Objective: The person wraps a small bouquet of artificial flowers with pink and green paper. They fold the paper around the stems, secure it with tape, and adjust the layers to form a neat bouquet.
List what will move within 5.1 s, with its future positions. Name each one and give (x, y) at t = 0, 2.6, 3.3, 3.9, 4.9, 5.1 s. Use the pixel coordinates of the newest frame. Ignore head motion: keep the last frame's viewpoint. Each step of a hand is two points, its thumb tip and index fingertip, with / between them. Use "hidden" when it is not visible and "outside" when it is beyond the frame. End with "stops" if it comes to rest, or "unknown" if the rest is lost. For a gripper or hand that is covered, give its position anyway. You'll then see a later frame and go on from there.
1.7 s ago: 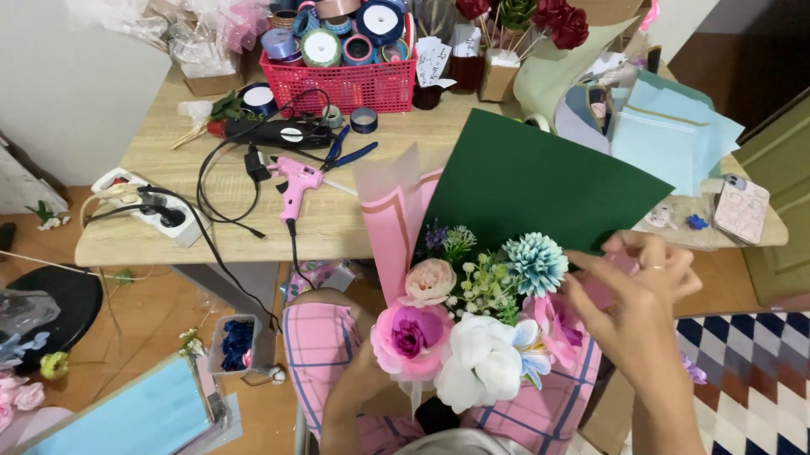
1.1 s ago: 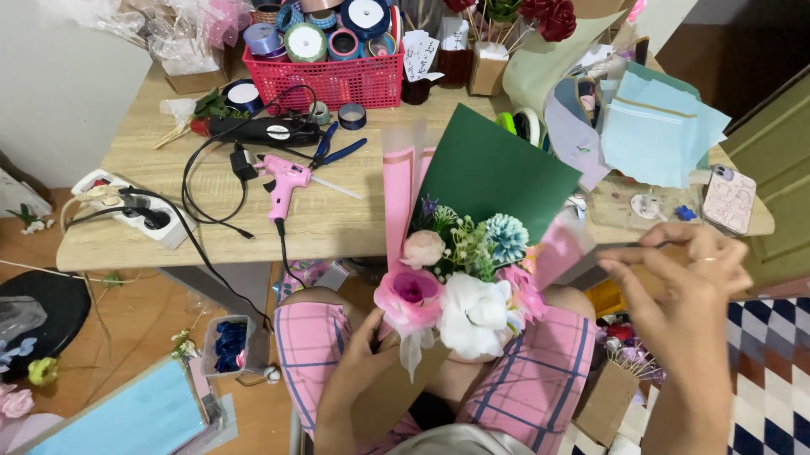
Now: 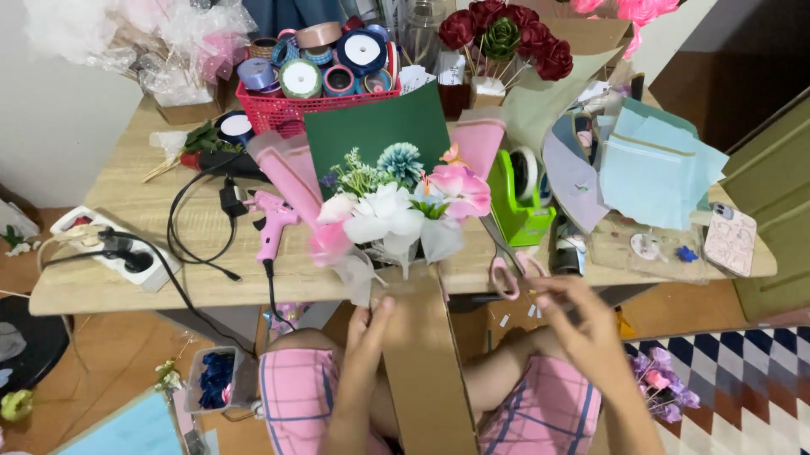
artificial flower bouquet with green and pink wrapping: (383, 196) (471, 233) stops
light blue wrapping sheet with gold line: (647, 181) (647, 181) (752, 85) (563, 105) (580, 100) hidden
bunch of light blue wrapping sheets: (690, 149) (690, 149) (690, 149) (656, 152) (622, 146) (644, 113)
left hand: (389, 302)/(392, 291) (615, 252)/(626, 265) (589, 151)/(591, 134) (557, 149)/(551, 138) (569, 143)/(599, 81) (572, 124)/(610, 60)
right hand: (543, 302)/(533, 284) (615, 232)/(626, 194) (726, 156)/(723, 131) (636, 200)/(629, 168) (621, 198)/(608, 168) (700, 187)/(710, 200)

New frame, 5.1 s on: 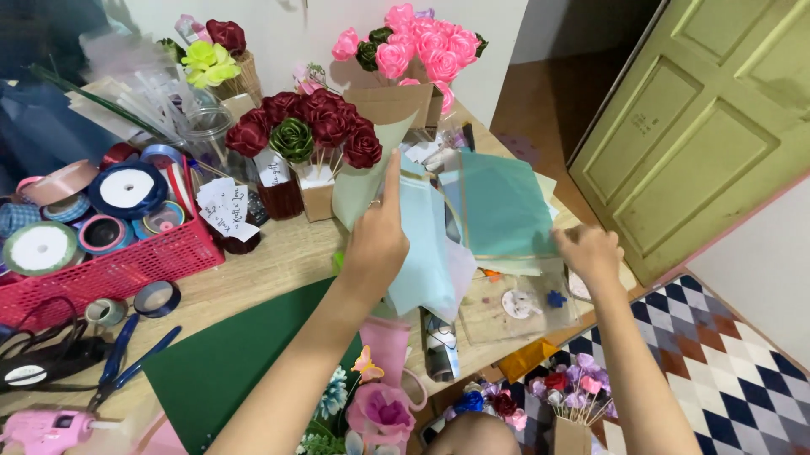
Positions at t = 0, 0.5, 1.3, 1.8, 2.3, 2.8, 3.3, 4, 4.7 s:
teal wrapping sheet with gold line and translucent border: (502, 205) (509, 196) (473, 174) (455, 188) (434, 203) (423, 171) (457, 183) (177, 402) outside
bunch of light blue wrapping sheets: (421, 243) (426, 249) (415, 264) stops
curled pale green wrapping sheet: (362, 179) (363, 182) (361, 203) stops
left hand: (383, 230)/(396, 158) (388, 221)/(404, 154) (452, 240)/(451, 252) (428, 220)/(432, 233) (411, 187)/(410, 207) (384, 157)/(381, 165) (386, 165)/(415, 181) outside outside
right hand: (546, 234)/(560, 239) (550, 198)/(553, 211) (484, 289)/(482, 275) (509, 272)/(500, 268) (518, 270)/(507, 267) (510, 280)/(497, 271) (525, 262)/(506, 248) outside/(378, 445) outside

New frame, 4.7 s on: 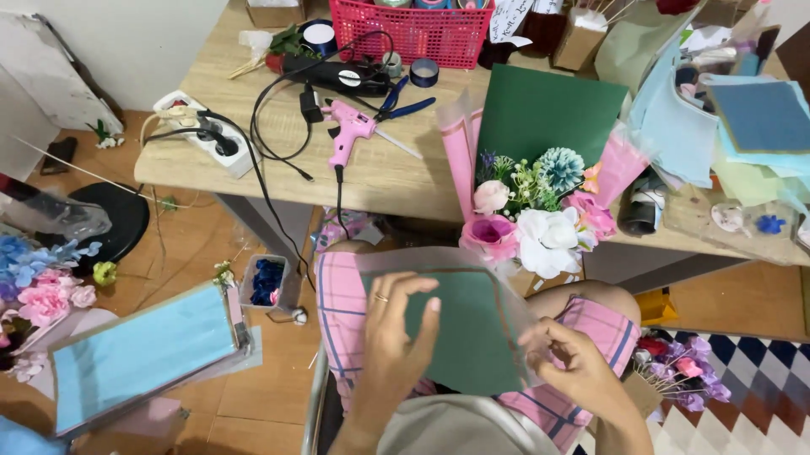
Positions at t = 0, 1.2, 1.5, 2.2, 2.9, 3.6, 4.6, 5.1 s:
teal wrapping sheet with gold line and translucent border: (458, 326) (465, 324) (498, 347) (505, 345) (505, 341) (495, 340) (501, 369) (496, 371)
left hand: (434, 303)/(432, 284) (520, 321)/(518, 324) (513, 329)/(520, 338) (489, 327)/(489, 333) (498, 300)/(497, 302) (495, 296)/(492, 303) (480, 310)/(492, 308) (492, 318)/(503, 318)
right hand: (535, 360)/(519, 347) (534, 330)/(531, 333) (530, 326)/(531, 334) (594, 304)/(588, 305) (553, 354)/(539, 333) (571, 352)/(555, 337) (582, 329)/(569, 322) (558, 322)/(552, 330)

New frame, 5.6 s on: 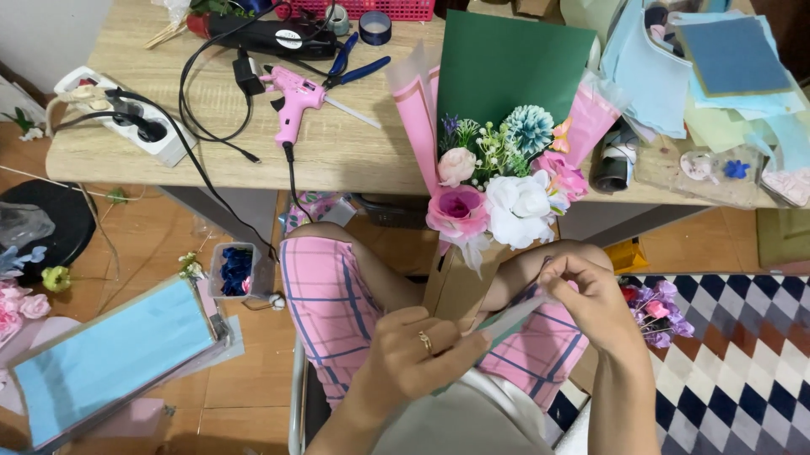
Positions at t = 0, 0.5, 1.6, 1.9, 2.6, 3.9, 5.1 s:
teal wrapping sheet with gold line and translucent border: (491, 331) (480, 342) (477, 364) (473, 364) (467, 367) (512, 345) (480, 320)
left hand: (476, 321)/(476, 338) (398, 320)/(410, 316) (514, 300)/(511, 314) (514, 308)/(517, 322) (510, 311)/(515, 324) (536, 285)/(541, 295) (425, 225)/(440, 226)
right hand: (544, 279)/(542, 287) (587, 265)/(580, 269) (532, 296)/(532, 289) (521, 309)/(519, 293) (520, 317)/(512, 304) (694, 166)/(694, 167) (668, 144)/(667, 159)

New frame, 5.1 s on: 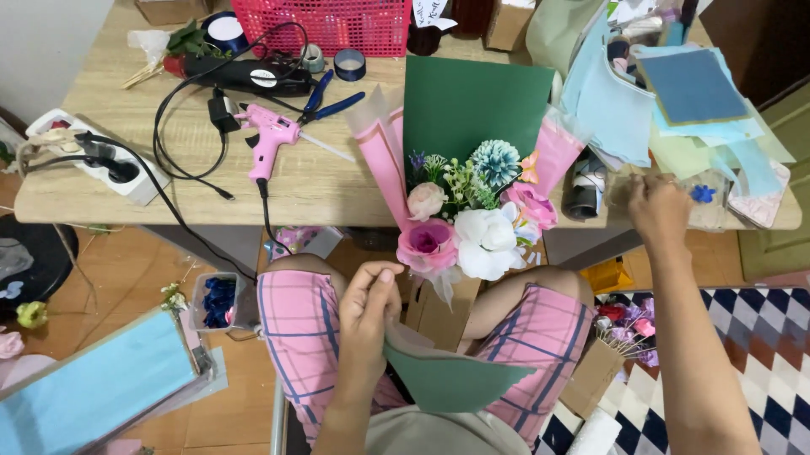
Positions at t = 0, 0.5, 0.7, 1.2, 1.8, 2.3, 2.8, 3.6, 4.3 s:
teal wrapping sheet with gold line and translucent border: (445, 374) (435, 379) (435, 379) (418, 378) (423, 364) (417, 347) (409, 287) (290, 284) (376, 301)
left hand: (388, 274)/(403, 274) (372, 275)/(386, 273) (371, 275)/(385, 273) (367, 274)/(381, 271) (313, 286)/(326, 277) (221, 425)/(314, 294) (338, 325)/(347, 291) (233, 324)/(229, 292) (310, 332)/(315, 314)
right hand: (636, 177)/(637, 190) (613, 179)/(615, 186) (626, 185)/(616, 181) (657, 181)/(653, 167) (503, 420)/(486, 327) (488, 325)/(500, 340) (473, 312)/(475, 281) (406, 333)/(403, 318) (450, 389)/(410, 355)

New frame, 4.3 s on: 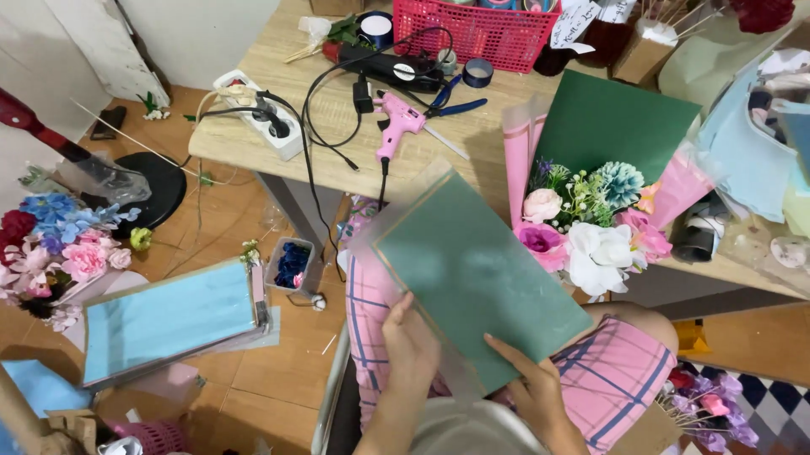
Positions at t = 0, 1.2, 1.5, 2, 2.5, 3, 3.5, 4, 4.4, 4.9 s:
teal wrapping sheet with gold line and translucent border: (471, 281) (376, 304) (374, 308) (366, 314) (372, 318) (422, 343) (456, 317) (486, 310) (482, 320) (426, 293)
left hand: (409, 293)/(414, 278) (302, 330)/(304, 320) (292, 318)/(296, 329) (283, 313)/(281, 336) (296, 306)/(290, 335) (377, 303)/(367, 325) (443, 308)/(415, 260) (474, 317)/(473, 298) (477, 290)/(478, 294) (405, 264)/(403, 251)
right hand: (523, 381)/(492, 338) (437, 333)/(424, 344) (436, 336)/(426, 345) (432, 356)/(441, 354) (421, 351)/(443, 280) (436, 342)/(442, 324) (460, 301)/(460, 289) (486, 304)/(489, 298) (479, 336)/(478, 330) (542, 333)/(549, 321)

